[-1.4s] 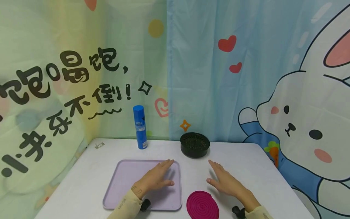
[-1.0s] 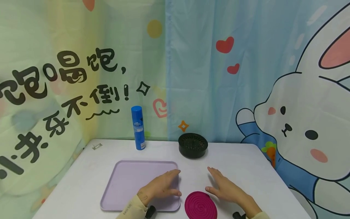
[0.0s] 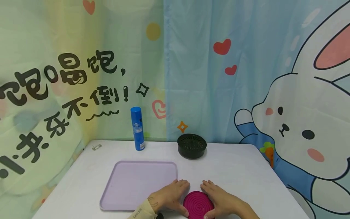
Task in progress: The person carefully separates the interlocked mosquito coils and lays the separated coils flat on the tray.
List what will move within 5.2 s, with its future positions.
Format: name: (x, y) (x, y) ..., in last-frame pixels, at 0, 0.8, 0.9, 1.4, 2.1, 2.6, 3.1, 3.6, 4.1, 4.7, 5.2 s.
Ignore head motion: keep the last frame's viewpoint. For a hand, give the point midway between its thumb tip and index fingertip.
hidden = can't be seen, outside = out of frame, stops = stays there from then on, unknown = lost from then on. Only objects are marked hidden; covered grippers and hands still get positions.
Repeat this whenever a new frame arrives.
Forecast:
interlocked magenta mosquito coils: (199, 206) (199, 206) (199, 206) (198, 206) (199, 205) (199, 205) (200, 205) (200, 205) (201, 205) (201, 202) (198, 189)
left hand: (193, 196) (196, 201) (197, 201) (198, 202) (199, 203) (199, 204) (201, 205) (199, 201) (198, 199) (195, 193) (190, 185)
right hand: (204, 197) (203, 202) (203, 203) (203, 203) (202, 200) (203, 203) (203, 202) (205, 201) (205, 200) (211, 193) (212, 182)

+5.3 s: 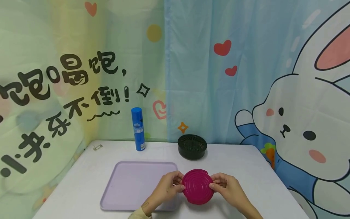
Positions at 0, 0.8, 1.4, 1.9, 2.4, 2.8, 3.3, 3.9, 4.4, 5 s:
interlocked magenta mosquito coils: (197, 186) (195, 175) (195, 172) (194, 171) (194, 170) (194, 170) stops
left hand: (189, 183) (186, 170) (185, 167) (185, 167) (185, 167) (185, 166) (185, 166) (187, 166) stops
right hand: (212, 180) (211, 170) (211, 168) stops

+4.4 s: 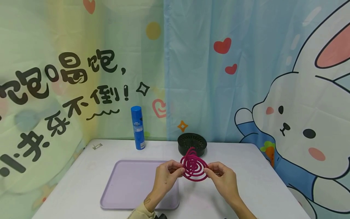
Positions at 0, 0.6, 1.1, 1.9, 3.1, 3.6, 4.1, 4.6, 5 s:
interlocked magenta mosquito coils: (193, 165) (194, 166) (194, 167) (193, 174) (193, 179) (193, 180) (193, 182) (194, 181) (195, 179)

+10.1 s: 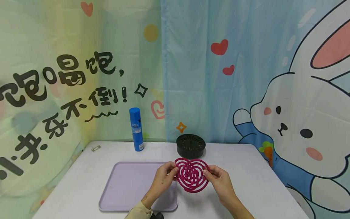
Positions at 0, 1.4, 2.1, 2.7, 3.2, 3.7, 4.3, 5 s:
left hand: (183, 166) (186, 164) (188, 160) (189, 162) (187, 166) (186, 166) (189, 168) (186, 168)

